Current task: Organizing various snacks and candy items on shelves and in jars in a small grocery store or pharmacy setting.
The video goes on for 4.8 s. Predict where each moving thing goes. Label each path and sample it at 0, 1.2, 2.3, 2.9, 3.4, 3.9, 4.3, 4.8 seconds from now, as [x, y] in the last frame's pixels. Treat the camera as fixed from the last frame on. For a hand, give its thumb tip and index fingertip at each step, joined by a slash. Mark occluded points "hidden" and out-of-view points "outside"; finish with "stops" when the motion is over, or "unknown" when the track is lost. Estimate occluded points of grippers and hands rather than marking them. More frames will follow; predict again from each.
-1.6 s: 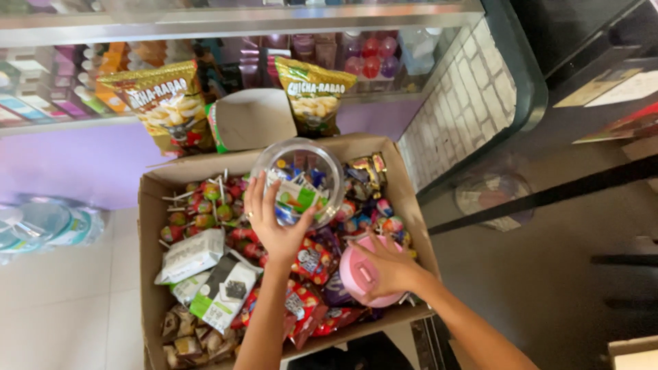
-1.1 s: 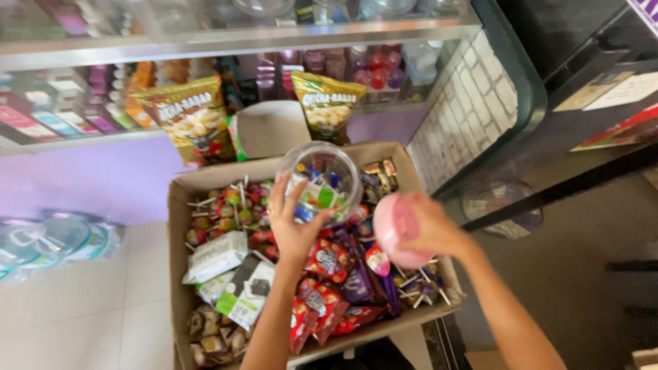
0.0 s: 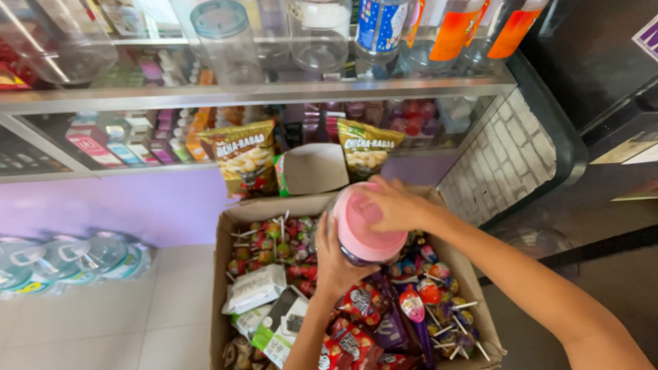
clear plastic candy jar: [355, 232] [355, 233] [236, 300] outside outside outside outside outside
pink jar lid: [371, 222] [365, 219] [214, 238] outside outside outside outside outside
left hand: [377, 269]/[333, 217] [374, 262]/[324, 213] [243, 317]/[135, 274] outside outside outside outside outside
right hand: [365, 236]/[350, 188] [389, 256]/[351, 197] [285, 268]/[277, 185] outside/[9, 281] outside outside outside outside

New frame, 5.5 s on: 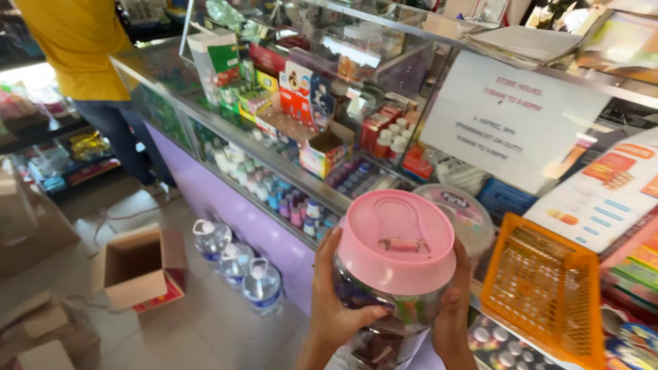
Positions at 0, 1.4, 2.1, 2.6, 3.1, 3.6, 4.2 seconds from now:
clear plastic candy jar: [385, 319] [173, 102] [130, 62] [125, 37] [144, 29] [155, 28] [141, 14]
pink jar lid: [398, 235] [185, 52] [134, 15] outside outside outside outside
left hand: [389, 310]/[334, 231] [168, 85]/[179, 54] [113, 43]/[139, 15] [128, 43]/[134, 4] [148, 29]/[154, 1] [163, 22]/[166, 1] [145, 9]/outside
right hand: [456, 294]/[452, 238] [196, 85]/[241, 86] [139, 56]/[190, 64] [170, 63]/[201, 61] [180, 44]/[199, 21] [182, 44]/[200, 16] [171, 38]/[184, 7]

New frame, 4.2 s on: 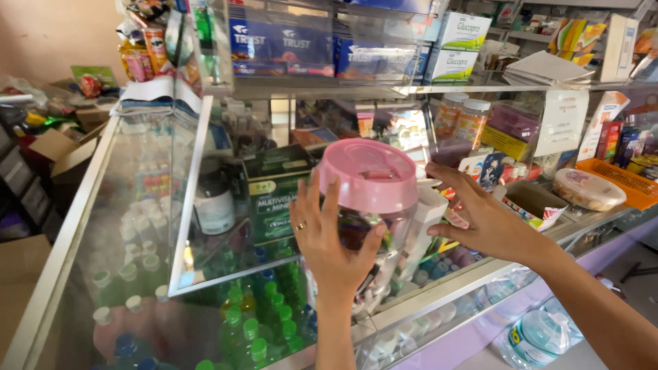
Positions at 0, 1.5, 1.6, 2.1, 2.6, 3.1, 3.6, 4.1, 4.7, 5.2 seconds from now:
left hand: [386, 224]/[335, 181] outside outside outside outside outside outside outside outside outside
right hand: [430, 234]/[430, 168] outside outside outside outside outside outside outside outside outside

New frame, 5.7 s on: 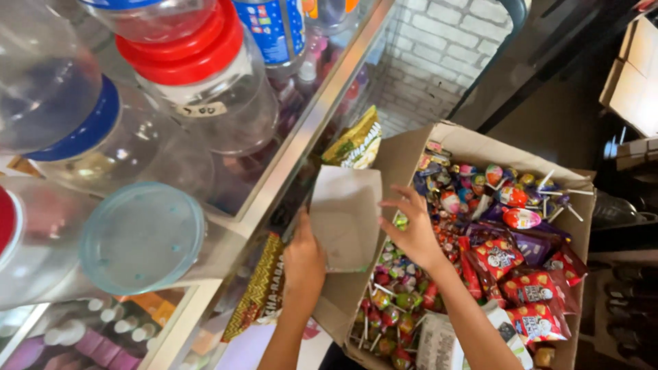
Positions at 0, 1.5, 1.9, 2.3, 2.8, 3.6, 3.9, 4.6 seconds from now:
small white and green display box: [344, 219] [436, 264] [441, 271] [450, 279] [441, 255] [469, 278] [475, 286] [448, 260]
red Hello Panda packet: [496, 256] [555, 247] [436, 258] [436, 262] [431, 235] [456, 253] [455, 244] [452, 225]
red Hello Panda packet: [533, 289] [533, 289] [533, 289] [533, 289] [533, 289] [580, 301] [483, 287] [440, 253]
red Hello Panda packet: [537, 323] [537, 323] [537, 323] [537, 323] [537, 323] [537, 323] [537, 323] [524, 297]
left hand: [314, 240]/[302, 207] [416, 286]/[395, 245] [415, 280]/[404, 244] [427, 277]/[419, 241] [410, 250]/[415, 241] [437, 260]/[439, 248] [450, 266]/[448, 248] [417, 248]/[423, 241]
right hand: [382, 221]/[383, 204] [551, 242]/[571, 215] [446, 258]/[460, 240] [445, 263]/[448, 244] [567, 285]/[571, 272] [605, 297]/[602, 282] [492, 266]/[492, 260] [541, 296]/[552, 291]

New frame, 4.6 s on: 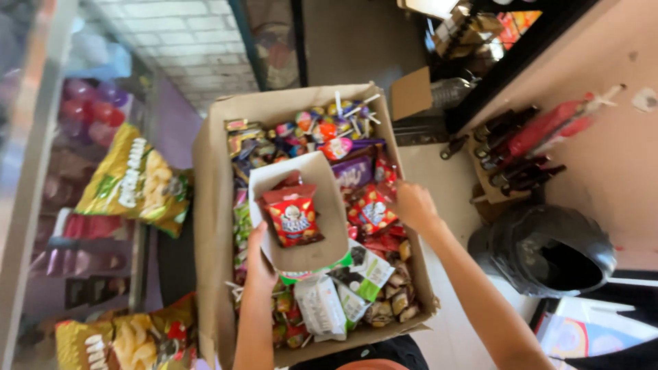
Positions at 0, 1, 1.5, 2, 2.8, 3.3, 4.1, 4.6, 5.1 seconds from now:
small white and green display box: [300, 218] [324, 220] [305, 215] [300, 212] [322, 225] [320, 221] [312, 246] [336, 262] [313, 286]
red Hello Panda packet: [289, 185] [308, 189] [292, 180] [284, 180] [294, 190] [300, 196] [280, 229] [299, 250] [274, 270]
red Hello Panda packet: [292, 216] [304, 204] [293, 191] [286, 192] [297, 202] [304, 209] [286, 237] [303, 252] [282, 271]
red Hello Panda packet: [373, 210] [315, 239] [301, 226] [297, 222] [304, 224] [309, 226] [317, 247] [338, 272] [313, 295]
red Hello Panda packet: hidden hidden [373, 214] [371, 201] [312, 253] [322, 252] [331, 269] [355, 287] [335, 310]
red Hello Panda packet: [387, 171] [387, 171] [387, 171] [387, 171] [387, 171] [387, 171] [388, 179] [380, 245] [347, 263]
left hand: [261, 227]/[274, 214] [284, 223]/[297, 203] [268, 223]/[282, 208] [263, 221]/[276, 207] [280, 220]/[284, 199] [283, 230]/[291, 218] [285, 281]/[289, 253] [305, 304]/[302, 278] [288, 331]/[287, 302]
right hand: [386, 200]/[392, 190] [322, 221]/[311, 202] [365, 189]/[364, 175] [380, 213]/[379, 192] [302, 227]/[288, 224] [320, 205]/[316, 196] [398, 161]/[386, 161] [382, 227]/[369, 239] [353, 247]/[340, 258]

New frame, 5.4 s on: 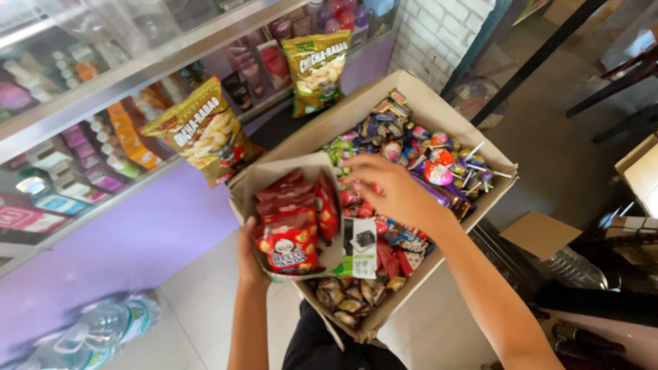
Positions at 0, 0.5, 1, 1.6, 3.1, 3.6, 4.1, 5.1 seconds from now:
small white and green display box: [291, 218] [243, 220] [262, 222] [283, 261] [234, 326] outside outside outside
red Hello Panda packet: [281, 183] [226, 189] [241, 193] [250, 239] [189, 317] outside outside outside
red Hello Panda packet: [284, 195] [229, 202] [247, 206] [260, 249] [204, 323] outside outside outside
red Hello Panda packet: [286, 208] [232, 215] [251, 218] [269, 258] [218, 328] outside outside outside
red Hello Panda packet: [289, 245] [239, 249] [264, 251] [293, 286] [237, 349] outside outside outside
red Hello Panda packet: [327, 208] [275, 208] [292, 205] [304, 232] [238, 295] outside outside outside
red Hello Panda packet: hidden hidden hidden hidden [286, 352] outside outside outside
white and green seaweed snack pack: [359, 248] [359, 248] [348, 270] [357, 279] [360, 283] hidden hidden hidden
left hand: [251, 222]/[271, 211] [198, 231]/[217, 213] [221, 238]/[237, 220] [248, 298]/[254, 270] [240, 369]/[194, 340] outside outside outside
right hand: [355, 189]/[348, 184] [389, 203]/[382, 195] [351, 254]/[353, 235] [364, 271]/[358, 245] [259, 307]/[241, 255] outside outside outside

